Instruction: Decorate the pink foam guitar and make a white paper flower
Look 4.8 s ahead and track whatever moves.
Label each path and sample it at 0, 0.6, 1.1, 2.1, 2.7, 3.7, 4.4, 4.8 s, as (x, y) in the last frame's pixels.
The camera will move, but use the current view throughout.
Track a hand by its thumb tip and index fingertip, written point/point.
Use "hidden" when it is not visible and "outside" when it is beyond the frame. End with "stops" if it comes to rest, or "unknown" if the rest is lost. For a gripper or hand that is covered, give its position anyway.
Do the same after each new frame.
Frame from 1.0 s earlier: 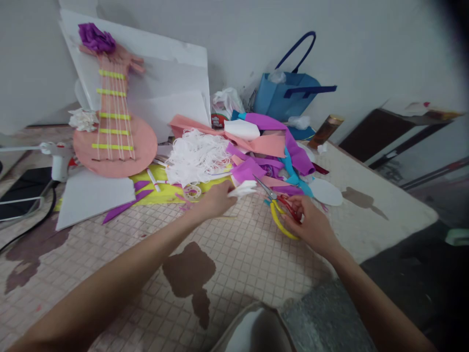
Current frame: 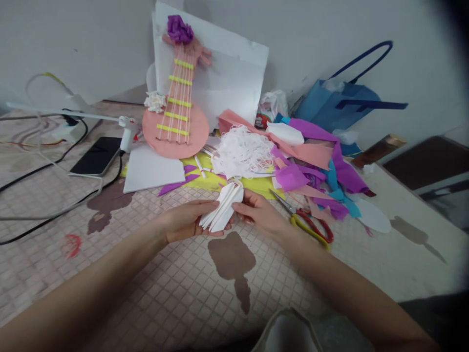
bunch of white paper strips: (223, 207) (217, 207) (220, 209) (224, 216) (224, 217) (218, 211) (219, 216) (216, 220)
left hand: (221, 205)/(230, 211) (218, 207)/(225, 213) (221, 208)/(225, 213) (224, 212)/(230, 219) (224, 214)/(230, 221) (218, 208)/(226, 213) (222, 211)/(229, 217) (216, 214)/(219, 211)
right hand: (233, 206)/(231, 201) (234, 203)/(237, 194) (233, 206)/(238, 210) (231, 209)/(234, 199) (228, 208)/(232, 203) (237, 207)/(237, 193) (235, 214)/(233, 190) (229, 220)/(227, 214)

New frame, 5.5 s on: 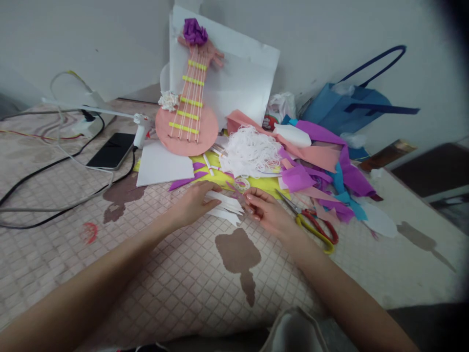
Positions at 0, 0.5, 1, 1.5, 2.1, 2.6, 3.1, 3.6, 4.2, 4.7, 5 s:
white paper strip: hidden hidden (215, 186) (215, 192) (197, 205) (199, 207) (197, 208) (198, 209) (204, 204) (202, 204) (194, 199)
white paper strip: hidden hidden hidden hidden hidden (219, 197) (217, 194) (215, 197) (211, 204) (219, 195) (219, 194)
left hand: (219, 201)/(223, 193) (209, 191)/(212, 186) (218, 195)/(215, 196) (216, 195)/(213, 199) (203, 201)/(200, 205) (204, 204)/(203, 208) (205, 207)/(201, 212) (205, 207)/(206, 210) (208, 203)/(210, 207) (205, 201)/(203, 205) (200, 195)/(195, 200)
right hand: (248, 199)/(248, 199) (237, 196)/(235, 197) (236, 194)/(232, 196) (224, 202)/(227, 205) (234, 199)/(234, 201) (234, 198)/(233, 203) (234, 200)/(231, 200) (232, 200)/(234, 203) (224, 206)/(226, 207) (232, 199)/(234, 201) (235, 202)/(232, 202)

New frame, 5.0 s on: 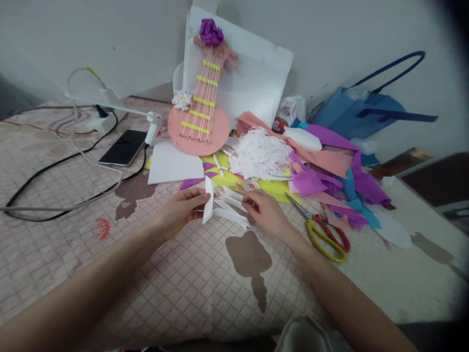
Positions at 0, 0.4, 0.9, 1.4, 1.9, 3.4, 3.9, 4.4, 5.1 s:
white paper strip: (208, 199) (208, 200) (209, 201) (209, 202) (208, 202) (216, 204) (221, 209) (217, 203) (225, 212)
white paper strip: hidden hidden hidden hidden hidden (229, 215) (234, 225) (233, 213) (233, 217)
left hand: (214, 196)/(208, 201) (213, 195)/(207, 200) (214, 197)/(207, 203) (214, 198)/(209, 204) (213, 197)/(208, 203) (219, 203)/(220, 207) (224, 208)/(224, 214) (220, 202)/(221, 205) (229, 211)/(231, 211)
right hand: (247, 204)/(244, 204) (239, 217)/(238, 219) (244, 208)/(241, 211) (230, 220)/(233, 219) (232, 219)/(230, 221) (232, 210)/(234, 210) (230, 212)/(231, 205) (233, 211)/(236, 216) (233, 207)/(235, 211)

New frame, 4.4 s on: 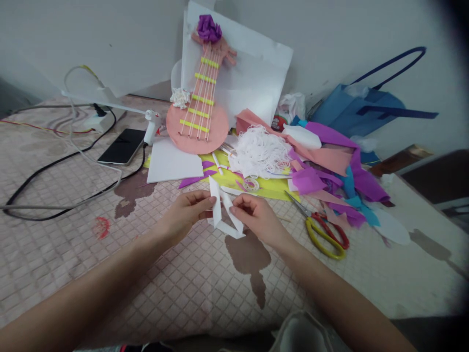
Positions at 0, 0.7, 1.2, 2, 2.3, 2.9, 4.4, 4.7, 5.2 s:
white paper strip: (215, 201) (224, 210) (225, 212) (223, 207) (223, 209) (224, 210) (219, 205) (219, 208) (219, 203)
white paper strip: (232, 211) (232, 215) (234, 206) (238, 196) (233, 205) (230, 208) (225, 217) stops
left hand: (219, 200)/(220, 203) (227, 209)/(230, 209) (227, 209)/(228, 212) (224, 205)/(223, 203) (225, 207)/(217, 195) (226, 207)/(224, 205) (222, 202)/(219, 204) (221, 200)/(217, 202) (224, 201)/(225, 204)
right hand: (232, 209)/(235, 214) (231, 205)/(234, 209) (237, 201)/(239, 206) (239, 201)/(243, 207) (234, 205)/(241, 212) (231, 212)/(238, 217) (225, 219)/(233, 228) (224, 221)/(233, 228) (226, 215)/(230, 223)

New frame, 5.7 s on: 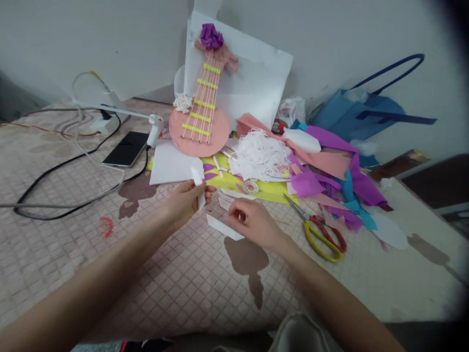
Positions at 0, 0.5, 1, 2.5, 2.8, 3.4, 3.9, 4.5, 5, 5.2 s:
white paper strip: (199, 189) (195, 194) (207, 206) (197, 200) (202, 203) stops
white paper strip: (199, 192) (196, 197) (206, 208) (197, 202) (202, 204) stops
white paper strip: (224, 228) (219, 220) (226, 211) (215, 205) (223, 211) (222, 214) stops
white paper strip: hidden hidden hidden (229, 204) (232, 211) (228, 218) (227, 217) (235, 206) (232, 213) (231, 214)
left hand: (209, 186)/(207, 185) (204, 191)/(204, 186) (225, 205)/(220, 210) (215, 197)/(208, 201) (223, 204)/(214, 210) (225, 204)/(214, 212) (226, 208)/(217, 215) (224, 206)/(218, 204) (224, 205)/(218, 209) (224, 205)/(219, 209)
right hand: (228, 216)/(233, 218) (236, 224)/(230, 226) (233, 207)/(233, 204) (242, 214)/(239, 216) (236, 212)/(236, 213) (227, 217)/(229, 223) (229, 212)/(231, 220) (236, 204)/(240, 212) (233, 208)/(238, 216) (232, 210)/(236, 217)

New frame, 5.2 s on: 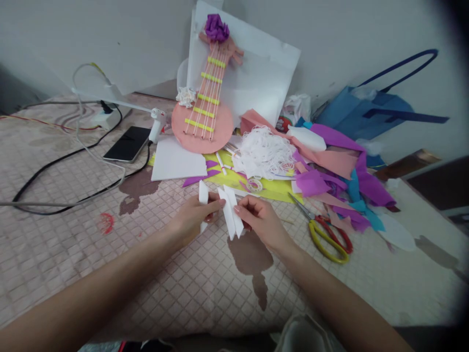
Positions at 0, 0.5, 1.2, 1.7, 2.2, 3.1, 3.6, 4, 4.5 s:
white paper strip: (234, 211) (233, 213) (232, 217) (230, 217) (229, 218) (229, 221) (229, 219) (229, 222) (233, 220)
right hand: (236, 207)/(240, 215) (234, 210)/(238, 218) (233, 212)/(235, 219) (232, 213)/(235, 218) (233, 213)/(235, 221) (234, 213)/(226, 196) (232, 210)/(233, 212) (227, 217)/(231, 222) (231, 212)/(235, 219)

